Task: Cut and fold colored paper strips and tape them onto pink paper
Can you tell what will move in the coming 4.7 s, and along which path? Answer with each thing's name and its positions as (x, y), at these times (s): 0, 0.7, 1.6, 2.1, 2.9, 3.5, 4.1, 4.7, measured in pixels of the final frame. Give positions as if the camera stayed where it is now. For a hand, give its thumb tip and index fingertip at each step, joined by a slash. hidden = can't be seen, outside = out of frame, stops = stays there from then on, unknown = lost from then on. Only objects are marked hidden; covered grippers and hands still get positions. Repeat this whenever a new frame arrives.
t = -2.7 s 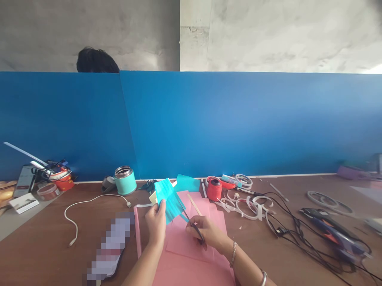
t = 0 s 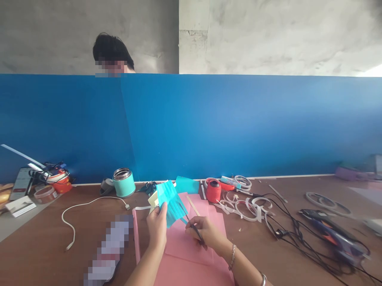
creased teal paper piece: (171, 203) (172, 204) (175, 204) (175, 204) (177, 206) (179, 207) stops
left hand: (166, 202)/(166, 216) (166, 203)/(166, 215) (169, 203)/(168, 216) (170, 203)/(167, 217) (172, 203)/(175, 210) (174, 204)/(177, 209) (176, 204)/(179, 208) (177, 205)/(180, 211)
right hand: (188, 232)/(187, 231) (188, 232)/(188, 233) (188, 230)/(188, 231) (187, 229)/(188, 228) (188, 228)/(189, 228) (187, 227)/(189, 224) stops

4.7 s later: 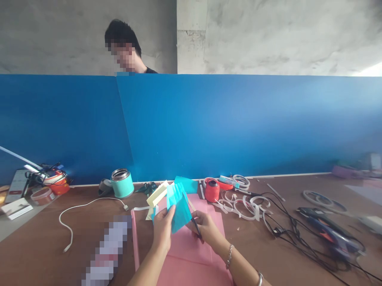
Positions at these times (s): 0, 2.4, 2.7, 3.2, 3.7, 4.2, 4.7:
creased teal paper piece: (179, 207) (184, 211) (184, 211) (187, 212) (188, 213) (189, 214) (190, 215)
black-handled scissors: (193, 220) (196, 221) (196, 218) (197, 216) stops
left hand: (176, 205)/(179, 210) (180, 207)/(182, 215) (180, 208)/(183, 216) (183, 210)/(184, 216) stops
right hand: (186, 224)/(189, 222) (195, 224)/(190, 217) (195, 224)/(190, 219) (195, 222)/(190, 217) stops

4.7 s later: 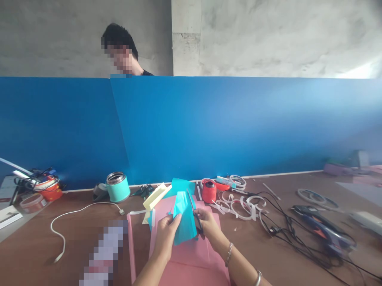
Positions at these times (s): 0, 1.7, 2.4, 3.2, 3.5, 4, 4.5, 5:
creased teal paper piece: (184, 218) (179, 220) (180, 230) stops
black-handled scissors: (196, 215) (199, 213) (203, 211) (200, 209) (200, 210) (200, 211) (194, 217) (190, 223)
creased pale yellow paper piece: (155, 196) (155, 196) (167, 190) (190, 205) (187, 207) (189, 209) (165, 197) (162, 196)
left hand: (182, 213)/(185, 220) (178, 214)/(177, 216) (167, 214)/(167, 199) (189, 221)/(179, 205) (182, 219)/(185, 219) (182, 218)/(187, 224) (166, 212)/(170, 213) (165, 213)/(169, 211)
right hand: (195, 222)/(190, 217) (192, 213)/(193, 212) (198, 206)/(196, 210) (196, 217)/(196, 207) (198, 214)/(198, 208) (192, 213)/(194, 208) (190, 222)/(190, 216) (188, 230)/(186, 225)

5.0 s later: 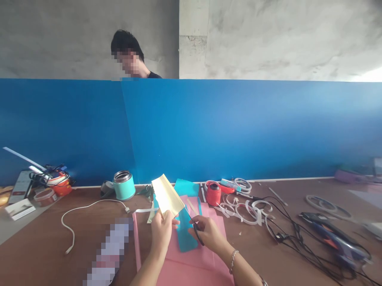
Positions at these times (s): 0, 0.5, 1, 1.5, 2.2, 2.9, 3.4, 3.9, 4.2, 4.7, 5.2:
creased pale yellow paper piece: (168, 196) (169, 197) (170, 198) (170, 198) (170, 198) (174, 199) (175, 199) (175, 199) (177, 200) stops
left hand: (170, 213)/(173, 211) (171, 214)/(175, 211) (172, 214)/(175, 213) (171, 215)/(175, 212) (172, 215)/(175, 212) (174, 215)/(177, 215) (175, 215)/(177, 216) (175, 215)/(177, 216) (177, 216)/(179, 217) (179, 218)/(180, 221) (179, 219)/(181, 222)

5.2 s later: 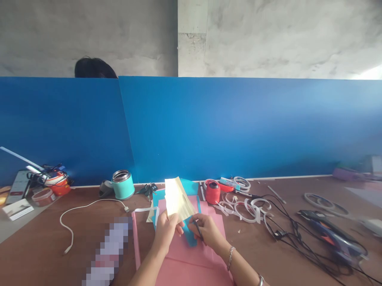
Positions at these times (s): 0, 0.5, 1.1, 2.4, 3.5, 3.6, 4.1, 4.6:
creased pale yellow paper piece: (178, 200) (180, 201) (180, 201) (183, 203) (184, 205) stops
left hand: (179, 217)/(180, 220) (181, 219)/(182, 222) (181, 219)/(182, 222) (183, 220)/(185, 225) (186, 223)/(187, 228) stops
right hand: (190, 226)/(189, 226) (189, 226)/(189, 223) (190, 225)/(191, 224) (192, 222)/(199, 204) (197, 225)/(202, 202) stops

